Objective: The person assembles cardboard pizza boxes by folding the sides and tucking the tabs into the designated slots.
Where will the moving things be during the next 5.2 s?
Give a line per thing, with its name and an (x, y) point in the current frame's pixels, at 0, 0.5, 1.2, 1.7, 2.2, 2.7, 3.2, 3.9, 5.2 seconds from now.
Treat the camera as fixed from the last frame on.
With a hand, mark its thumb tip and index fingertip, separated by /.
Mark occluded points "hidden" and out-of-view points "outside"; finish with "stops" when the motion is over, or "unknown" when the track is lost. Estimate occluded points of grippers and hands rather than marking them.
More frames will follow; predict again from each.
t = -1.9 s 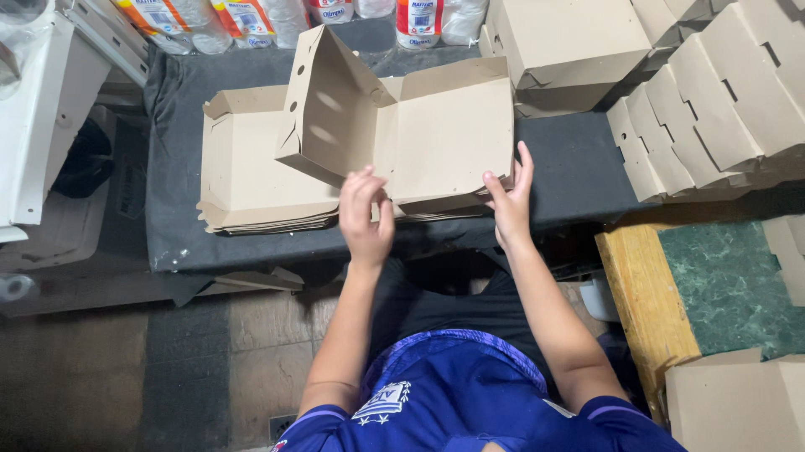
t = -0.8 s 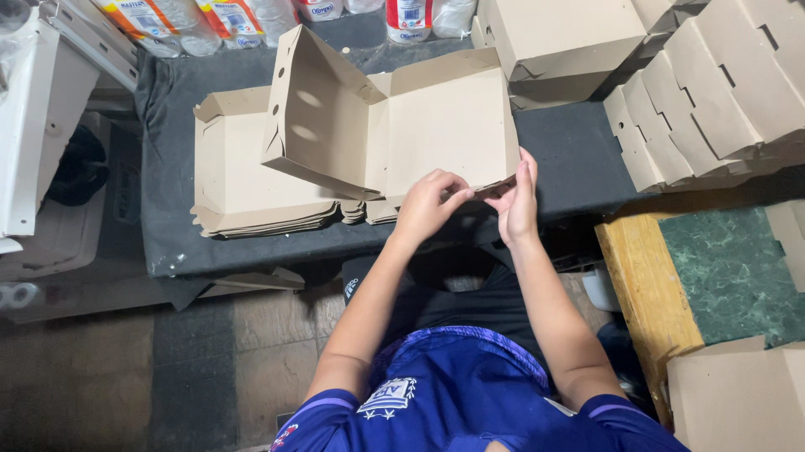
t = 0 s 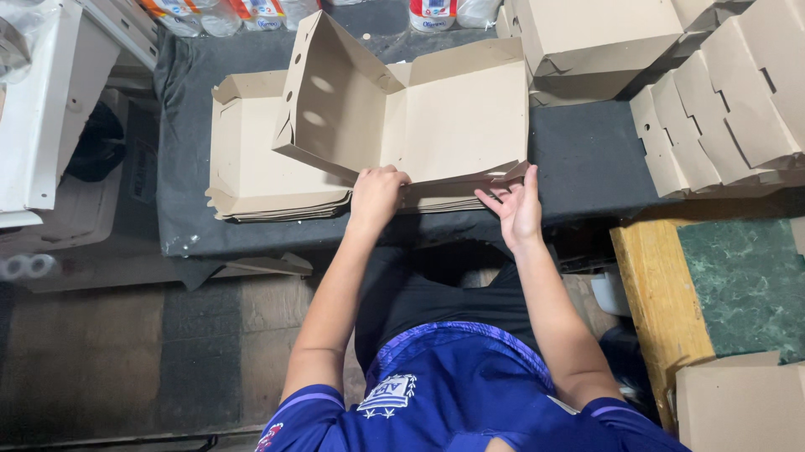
brown cardboard pizza box: (402, 116) (414, 120) (387, 137) (375, 158) (376, 151) (378, 136) (403, 107) (399, 108) (392, 127)
left hand: (402, 190)/(407, 188) (446, 172)/(443, 161) (492, 82)/(492, 84) (438, 87)/(444, 76) (445, 80)/(455, 88) (435, 97)/(436, 75) (392, 179)/(388, 171) (371, 169)/(374, 171) (362, 95)/(366, 70)
right hand: (534, 167)/(519, 156) (534, 159)/(537, 144) (488, 226)/(512, 188) (483, 242)/(502, 204) (485, 243)/(504, 203) (538, 196)/(533, 164) (557, 147)/(543, 131) (429, 212)/(427, 198) (414, 204)/(409, 207)

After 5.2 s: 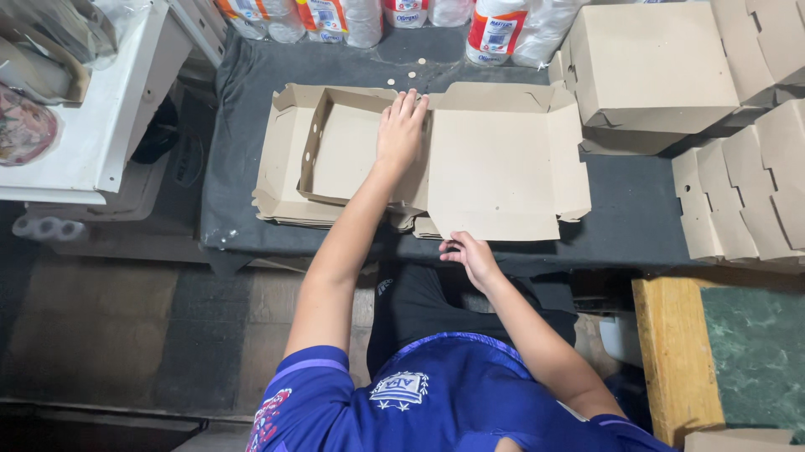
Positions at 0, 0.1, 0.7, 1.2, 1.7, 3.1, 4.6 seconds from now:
brown cardboard pizza box: (440, 157) (439, 158) (441, 160) (436, 160) (432, 158) (426, 161) (422, 164)
left hand: (416, 123)/(424, 100) (416, 127)/(417, 125) (431, 122)/(425, 117) (425, 115)/(423, 116) (415, 111)/(413, 113) (404, 112)/(402, 113) (292, 179)/(288, 181)
right hand: (451, 234)/(444, 235) (452, 236)/(446, 238) (454, 237)/(447, 241) (454, 234)/(446, 240) (455, 232)/(445, 241) (453, 225)/(434, 242) (352, 187)/(346, 189)

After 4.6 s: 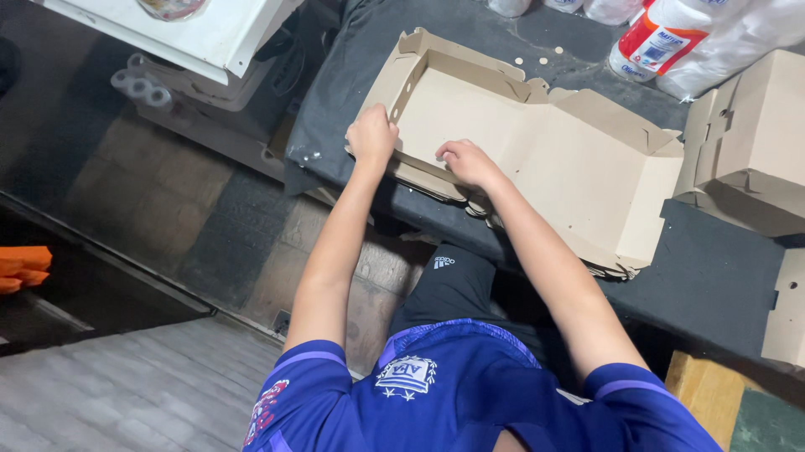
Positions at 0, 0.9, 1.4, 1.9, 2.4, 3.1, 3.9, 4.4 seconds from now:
brown cardboard pizza box: (522, 157) (524, 154) (519, 151) (518, 150) (515, 150) (510, 150) stops
left hand: (389, 125)/(384, 125) (400, 115)/(391, 117) (418, 82)/(415, 68) (424, 69)/(423, 66) (407, 74)/(417, 45) (433, 80)/(421, 58) (436, 87)/(422, 68) (530, 119)/(532, 86)
right hand: (444, 154)/(437, 154) (431, 173)/(437, 161) (434, 176)/(436, 163) (435, 176)/(437, 162) (420, 196)/(420, 168) (406, 185)/(408, 162) (424, 186)/(425, 167) (476, 191)/(475, 176)

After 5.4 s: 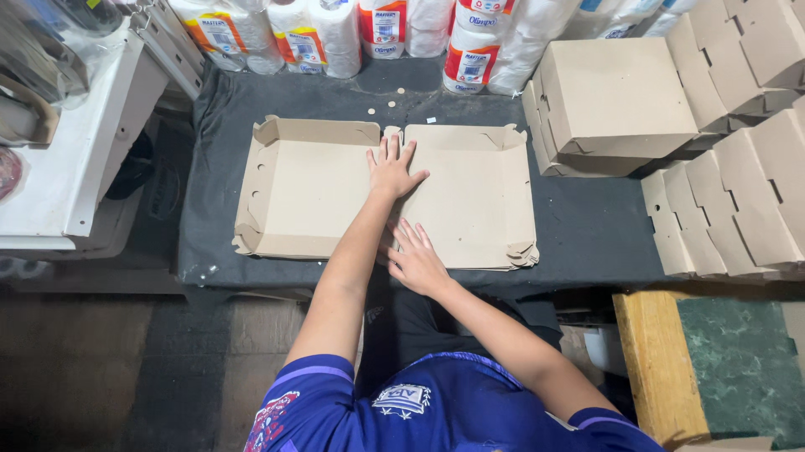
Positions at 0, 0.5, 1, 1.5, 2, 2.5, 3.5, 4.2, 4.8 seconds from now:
brown cardboard pizza box: (390, 195) (404, 197) (422, 201) (426, 203) (435, 206) (419, 207) stops
brown cardboard pizza box: (614, 97) (614, 97) (614, 97) (614, 97) (614, 97) (613, 99) (547, 120) (475, 203) (476, 199)
left hand: (428, 171)/(414, 142) (433, 175)/(424, 155) (449, 234)/(440, 204) (451, 234)/(441, 204) (466, 236)/(457, 209) (491, 242)/(485, 214) (478, 227)/(478, 201) (444, 279)/(461, 236) (466, 269)/(457, 234)
right hand: (387, 263)/(386, 252) (418, 252)/(410, 236) (495, 238)/(496, 220) (491, 248)/(493, 223) (523, 213)/(527, 194) (628, 135)/(619, 155) (584, 181)/(583, 177) (539, 204)/(527, 199) (581, 194)/(558, 171)

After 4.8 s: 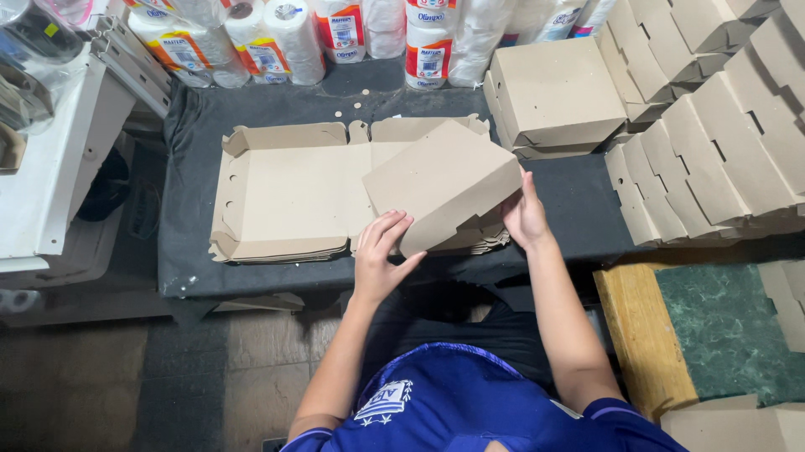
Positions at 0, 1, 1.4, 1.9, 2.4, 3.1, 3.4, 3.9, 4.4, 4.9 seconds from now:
brown cardboard pizza box: (443, 188) (430, 186) (432, 186) (408, 172) (353, 172) (353, 183) (346, 187) stops
left hand: (425, 251)/(411, 217) (424, 236)/(393, 207) (428, 234)/(398, 205) (366, 194)/(325, 176) (236, 210)/(221, 201) (324, 216)/(320, 210) (445, 236)/(442, 225) (447, 246)/(447, 234) (438, 199)/(436, 185) (436, 179)/(426, 167)
right hand: (531, 170)/(510, 151) (458, 192)/(499, 152) (453, 196)/(497, 154) (479, 197)/(489, 174) (447, 216)/(467, 169) (446, 238)/(468, 181) (439, 262)/(462, 192) (439, 262)/(463, 201) (432, 281)/(458, 208) (436, 292)/(454, 224)

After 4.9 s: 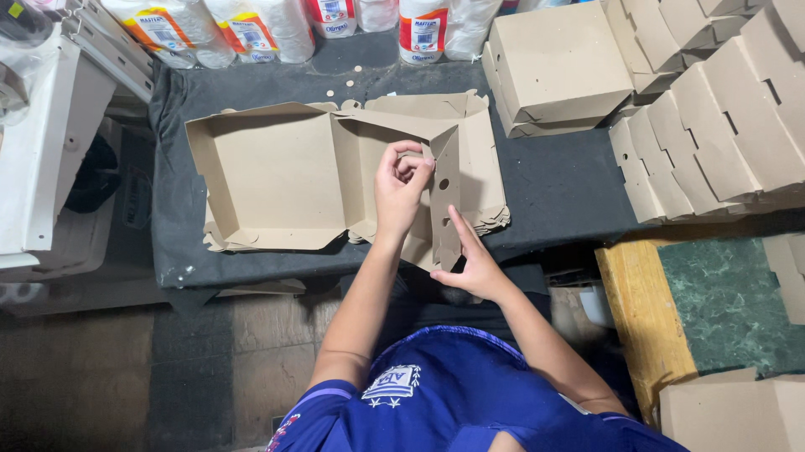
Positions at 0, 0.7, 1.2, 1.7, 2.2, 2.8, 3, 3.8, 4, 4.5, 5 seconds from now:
brown cardboard pizza box: (337, 178) (343, 171) (356, 158) (356, 162) (359, 163) (363, 165) (364, 165) (366, 165) stops
left hand: (432, 161)/(421, 148) (448, 175)/(427, 122) (401, 226)/(399, 217) (378, 223)/(396, 221) (380, 219)/(389, 219) (385, 221)/(401, 221) (386, 218)/(401, 220) (386, 162)/(385, 142) (382, 143)/(374, 107) (378, 126)/(377, 123) (383, 126)/(378, 123)
right hand: (434, 276)/(452, 206) (448, 246)/(466, 189) (463, 210)/(474, 178) (453, 209)/(473, 185) (446, 215)/(457, 198) (441, 211)/(454, 204) (438, 210)/(453, 202) (447, 226)/(448, 220) (448, 227)/(448, 221) (448, 229)/(448, 225) (448, 232)/(447, 229)

